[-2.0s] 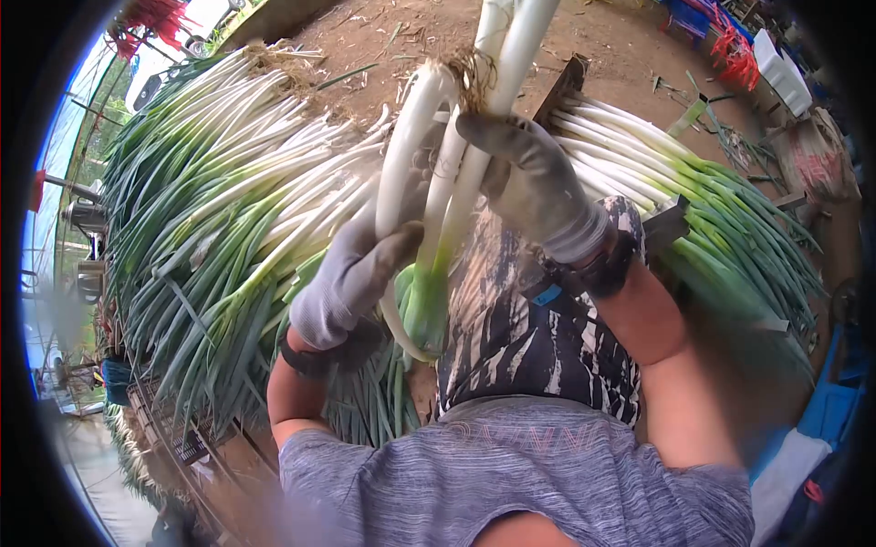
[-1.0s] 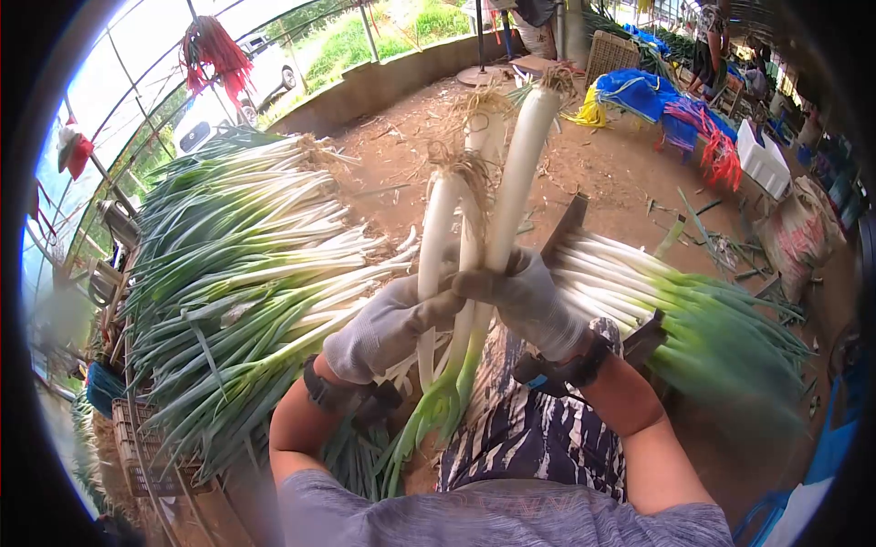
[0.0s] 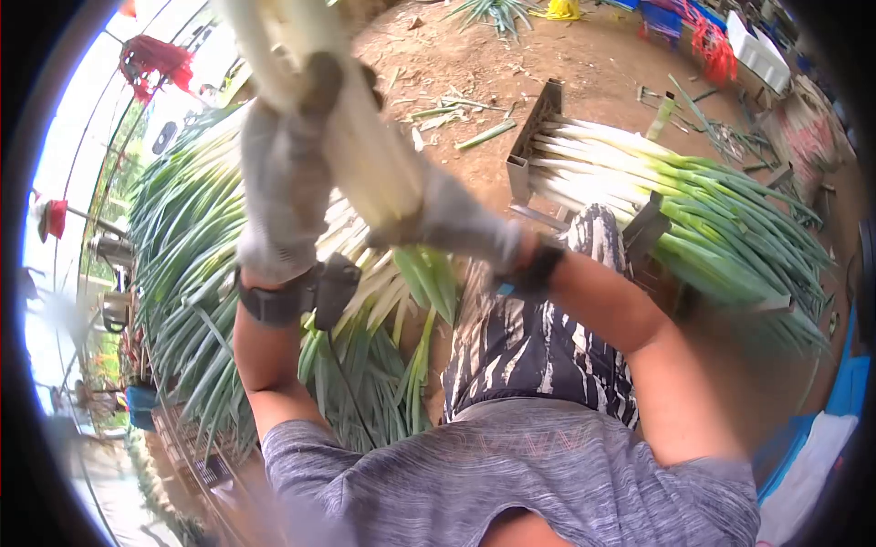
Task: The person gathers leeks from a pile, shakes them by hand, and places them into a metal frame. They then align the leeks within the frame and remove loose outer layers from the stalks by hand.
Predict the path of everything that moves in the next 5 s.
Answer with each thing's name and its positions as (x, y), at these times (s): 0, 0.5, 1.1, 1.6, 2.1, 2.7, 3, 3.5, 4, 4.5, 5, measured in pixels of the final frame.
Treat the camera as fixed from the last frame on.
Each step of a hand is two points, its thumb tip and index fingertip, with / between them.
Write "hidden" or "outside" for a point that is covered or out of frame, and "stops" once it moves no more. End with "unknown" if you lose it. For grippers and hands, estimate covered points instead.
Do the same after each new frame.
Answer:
bunch of leeks: (383, 191) (554, 51) (652, 195) (642, 216) (631, 226) (633, 212) (628, 206) (651, 199) stops
bunch of leeks: hidden hidden hidden hidden hidden (319, 274) (319, 274) (319, 274) (304, 294) (317, 301) (414, 240)
right hand: (370, 243)/(359, 175) (345, 99)/(344, 76) (696, 209)/(690, 184) (684, 239)/(681, 207) (667, 248)/(664, 225) (661, 250)/(660, 218) (662, 252)/(659, 219) (698, 225)/(701, 206) (655, 187)/(660, 165) (683, 201)/(688, 178) (424, 176)/(420, 176)

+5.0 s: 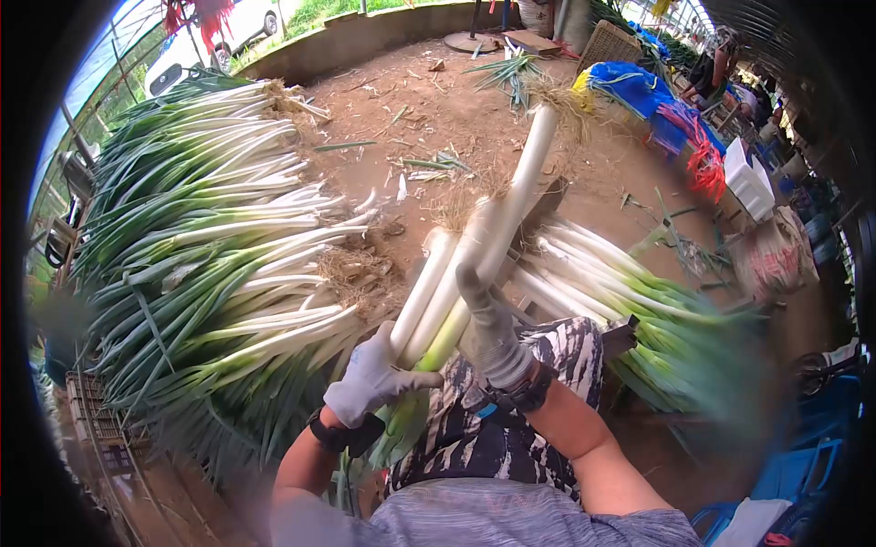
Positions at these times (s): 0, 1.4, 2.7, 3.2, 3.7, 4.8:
bunch of leeks: (431, 328) (293, 231) (627, 330) (619, 314) stops
left hand: (437, 371)/(409, 325) (209, 70)/outside (549, 258)/(553, 273) (528, 259)/(516, 288) (562, 275)/(569, 261) (559, 273)/(569, 261)
right hand: (470, 269)/(447, 257) (286, 297)/(360, 175) (653, 370)/(664, 349) (631, 354)/(639, 336) (651, 313)/(654, 299) (630, 314)/(626, 299)

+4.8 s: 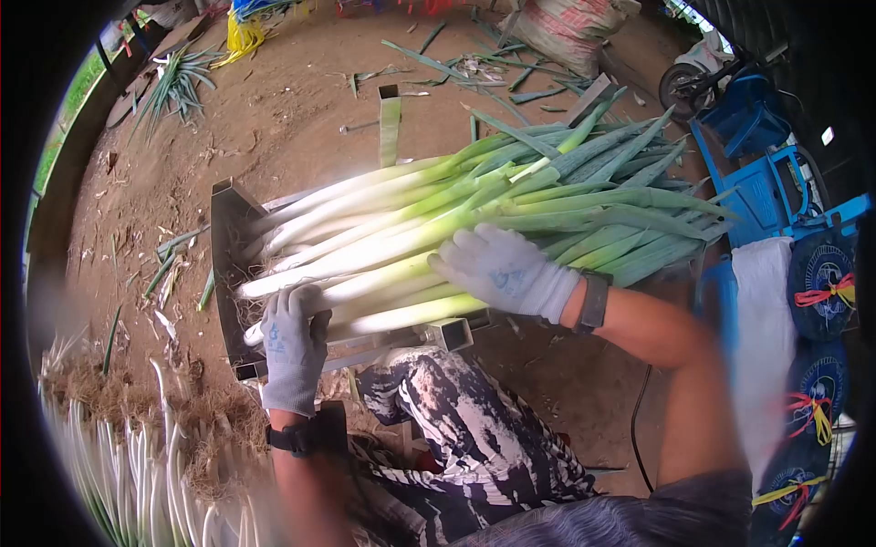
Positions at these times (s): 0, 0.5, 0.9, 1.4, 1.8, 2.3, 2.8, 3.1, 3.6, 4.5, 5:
bunch of leeks: (445, 246) (439, 235) (449, 219) (448, 236) stops
single thick leek: (445, 226) (439, 214) (458, 197) (557, 121) (498, 113) (417, 162) (423, 159) (422, 147) (438, 150) (428, 159) (398, 155)
left hand: (324, 312)/(316, 290) (325, 317)/(307, 289) (352, 311)/(335, 286) (348, 221)/(319, 169) (341, 175)/(325, 147) (278, 216)/(273, 209) (312, 202)/(311, 183) (305, 202)/(304, 178) (307, 187)/(306, 164) (317, 190)/(319, 167) (360, 190)/(349, 161)
right hand: (465, 269)/(439, 253) (477, 266)/(473, 241) (521, 230)/(513, 216) (703, 150)/(658, 110) (599, 113)/(571, 100) (479, 172)/(468, 149) (458, 164)/(462, 144) (448, 143)/(449, 100) (498, 117)/(515, 102) (503, 154)/(500, 128) (478, 149)/(472, 127)

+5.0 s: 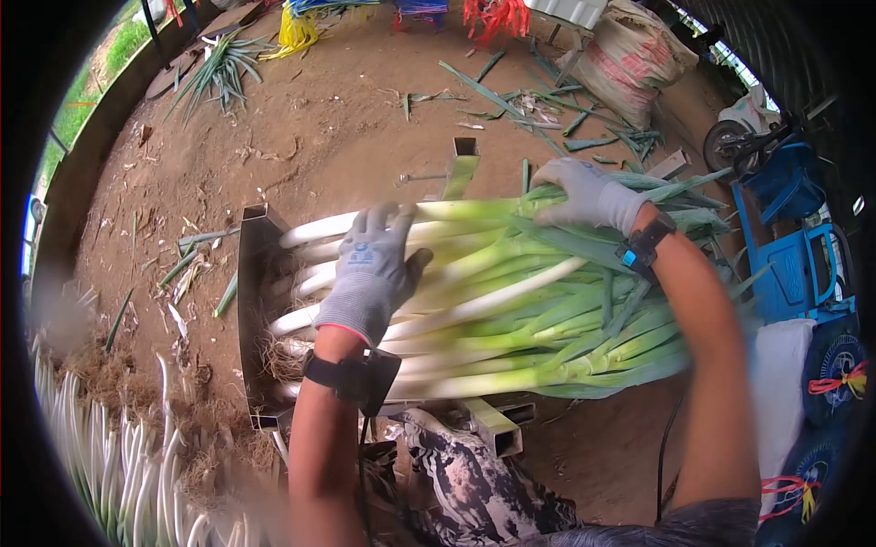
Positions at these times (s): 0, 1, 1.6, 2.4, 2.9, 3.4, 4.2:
bunch of leeks: (493, 301) (491, 313) (494, 292) (492, 322) (501, 326) stops
left hand: (415, 250)/(406, 215) (263, 279)/(271, 270) (378, 297)/(370, 274) (410, 371)/(387, 314) (401, 374)/(383, 322) (397, 366)/(381, 318) (392, 364)/(379, 316)
right hand: (544, 218)/(540, 190) (628, 278)/(612, 265) (543, 248)/(539, 227) (559, 347)/(562, 269) (598, 354)/(592, 300) (718, 304)/(716, 304) (727, 334)/(724, 327)

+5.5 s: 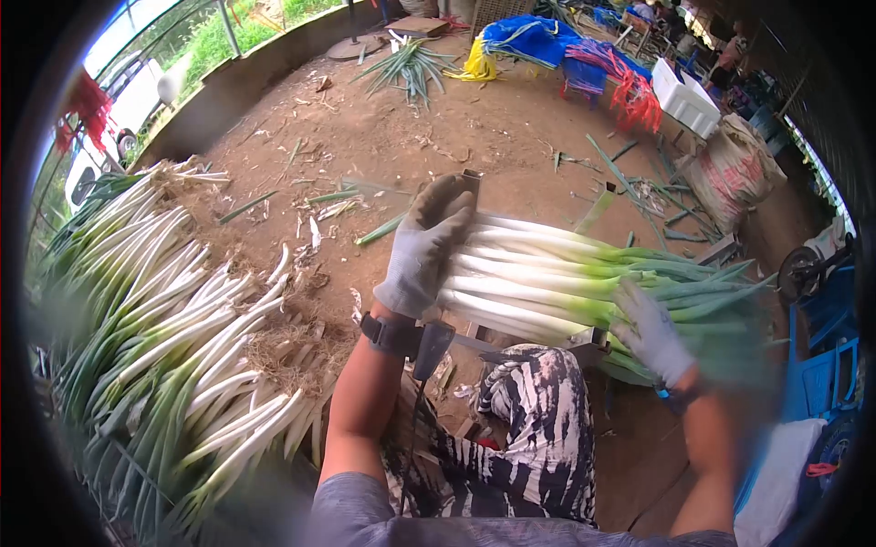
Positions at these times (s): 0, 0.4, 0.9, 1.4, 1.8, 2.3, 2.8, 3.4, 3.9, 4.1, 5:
left hand: (461, 217)/(450, 183) (304, 417)/(293, 395) (285, 516)/(274, 470) outside outside outside unknown
right hand: (617, 328)/(618, 295) (579, 331)/(574, 301) (304, 496)/(307, 481) outside/(311, 530) outside outside outside unknown

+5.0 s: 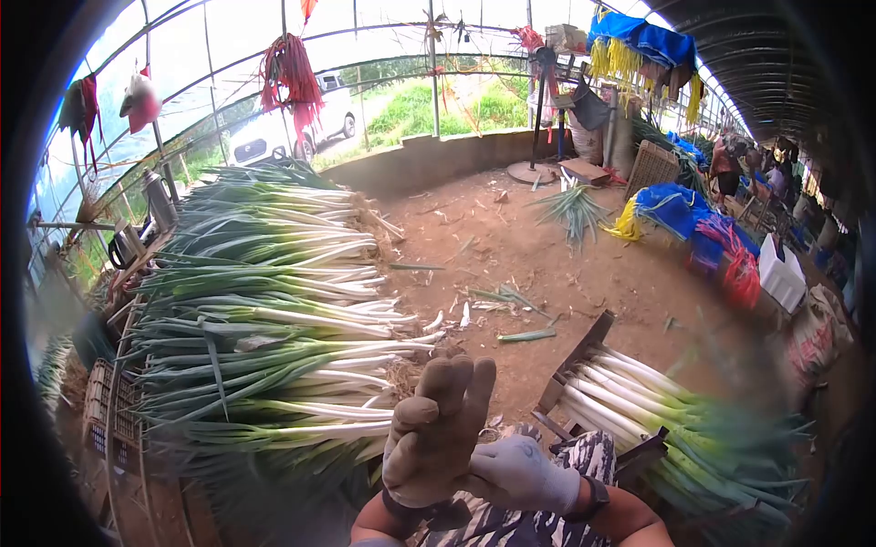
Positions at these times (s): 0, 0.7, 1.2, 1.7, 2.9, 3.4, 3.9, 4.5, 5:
bunch of leeks: (287, 420) (287, 420) (287, 420) (324, 424) (515, 437) (476, 338) (520, 218) (693, 367) (703, 363)
left hand: (411, 450)/(428, 415) (397, 494)/(432, 482) (413, 448)/(396, 422) (359, 423)/(355, 407) (500, 479)/(519, 457) (479, 288)/(496, 267) (472, 394)/(463, 302) (601, 341)/(607, 341) (629, 346)/(618, 332)
right hand: (461, 489)/(464, 475) (489, 509)/(496, 501) (575, 452)/(571, 434) (581, 444)/(582, 428) (500, 442)/(490, 439) (442, 408)/(496, 336) (657, 260)/(680, 235) (688, 409)/(696, 383) (665, 400)/(672, 383)

